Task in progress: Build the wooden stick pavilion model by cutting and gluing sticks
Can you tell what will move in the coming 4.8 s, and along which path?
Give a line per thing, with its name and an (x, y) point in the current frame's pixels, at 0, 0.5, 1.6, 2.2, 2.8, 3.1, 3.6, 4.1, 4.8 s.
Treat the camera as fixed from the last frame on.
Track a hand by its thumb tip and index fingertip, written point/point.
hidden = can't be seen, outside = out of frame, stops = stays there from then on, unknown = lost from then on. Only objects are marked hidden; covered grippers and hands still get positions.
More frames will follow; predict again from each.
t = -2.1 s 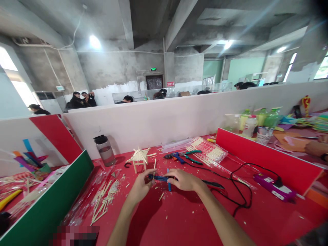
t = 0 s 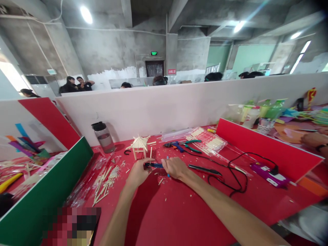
blue-handled cutting pliers: (160, 166) (163, 165) (184, 158) stops
long wooden stick: (151, 156) (150, 156) (157, 156) (164, 157) (165, 159) (162, 163) (160, 164) (161, 162) (163, 163)
left hand: (149, 170)/(155, 161) (152, 169)/(154, 160) (150, 173)/(158, 164) (152, 172)/(154, 171) (153, 172)/(155, 174) (155, 162)/(154, 166) (159, 161)/(157, 164) (158, 164)/(158, 161) (157, 167)/(160, 161)
right hand: (163, 161)/(166, 166) (165, 160)/(170, 165) (162, 161)/(161, 157) (163, 154)/(164, 158) (163, 157)/(163, 160) (158, 160)/(159, 161) (157, 160)/(158, 162) (157, 160)/(159, 159) (158, 163)/(160, 159)

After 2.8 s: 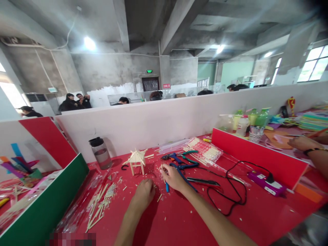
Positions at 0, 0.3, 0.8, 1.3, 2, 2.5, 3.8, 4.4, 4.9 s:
long wooden stick: (163, 173) (160, 177) (158, 178) (159, 176) (161, 177) stops
short wooden stick piece: hidden (152, 176) (154, 176) (156, 178) (156, 181) (156, 184) (157, 181) stops
left hand: (152, 188)/(154, 190) (153, 176)/(153, 180) (157, 175)/(156, 179) (156, 178)/(156, 175) (156, 181)/(158, 175) (156, 184)/(158, 179) stops
right hand: (161, 170)/(162, 174) (156, 174)/(157, 175) (155, 174)/(156, 176) (156, 174)/(157, 173) (156, 177)/(158, 173) (156, 181)/(157, 177) stops

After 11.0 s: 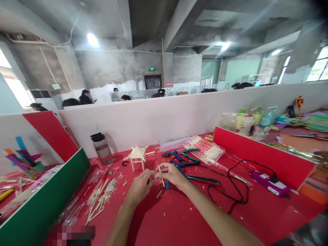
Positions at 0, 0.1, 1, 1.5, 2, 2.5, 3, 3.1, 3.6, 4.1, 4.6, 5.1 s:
left hand: (154, 179)/(157, 174) (153, 179)/(157, 174) (152, 175)/(156, 174) (154, 175)/(157, 174) (154, 179)/(159, 176) (154, 180)/(159, 182) (153, 184)/(156, 187) (153, 184)/(155, 189) (150, 180)/(155, 182) (152, 174)/(155, 174) stops
right hand: (156, 175)/(158, 172) (156, 176)/(157, 172) (156, 174)/(158, 171) (156, 174)/(158, 171) (156, 175)/(158, 173) (156, 178)/(159, 176) (157, 175)/(159, 174) (157, 174)/(159, 172) (158, 169)/(159, 168) (159, 167)/(160, 168) stops

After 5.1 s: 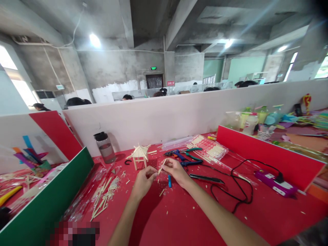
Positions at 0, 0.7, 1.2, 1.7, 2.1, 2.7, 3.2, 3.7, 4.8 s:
left hand: (158, 173)/(157, 175) (159, 176)/(160, 172) (158, 175)/(160, 173) (158, 175)/(159, 174) (161, 174)/(161, 173) (162, 174)/(160, 175) (161, 173)/(160, 176) (163, 175)/(162, 178) (164, 177)/(162, 181)
right hand: (161, 166)/(164, 165) (161, 167)/(163, 165) (160, 169)/(162, 165) (161, 169)/(162, 166) (161, 168)/(163, 165) (161, 171)/(162, 167) (161, 170)/(162, 167) (161, 172)/(161, 170) (161, 175)/(161, 171)

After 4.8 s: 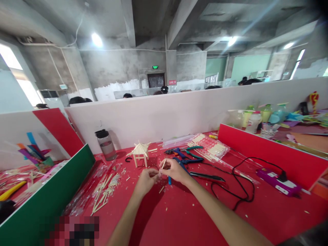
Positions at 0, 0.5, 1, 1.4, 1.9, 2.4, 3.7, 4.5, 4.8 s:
blue-handled cutting pliers: (186, 165) (186, 165) (186, 165) (186, 165) (186, 165) (187, 172) (171, 165) (167, 169) (164, 170)
long wooden stick: (162, 168) (162, 169) (162, 169) (162, 169) (161, 169) (156, 166) (153, 164) (155, 164) (155, 165)
left hand: (163, 174)/(162, 178) (163, 173)/(163, 178) (163, 173)/(162, 179) (163, 174)/(162, 178) (162, 173)/(161, 178) (159, 172)/(157, 174) (155, 168)/(154, 173) (157, 169)/(157, 173) (158, 170)/(157, 175)
right hand: (161, 172)/(161, 168) (161, 171)/(161, 169) (160, 172)/(160, 169) (160, 172)/(160, 169) (160, 172)/(160, 170) (176, 161)/(178, 155) (173, 166)/(169, 162) (170, 171)/(166, 170) (168, 172)/(163, 171)

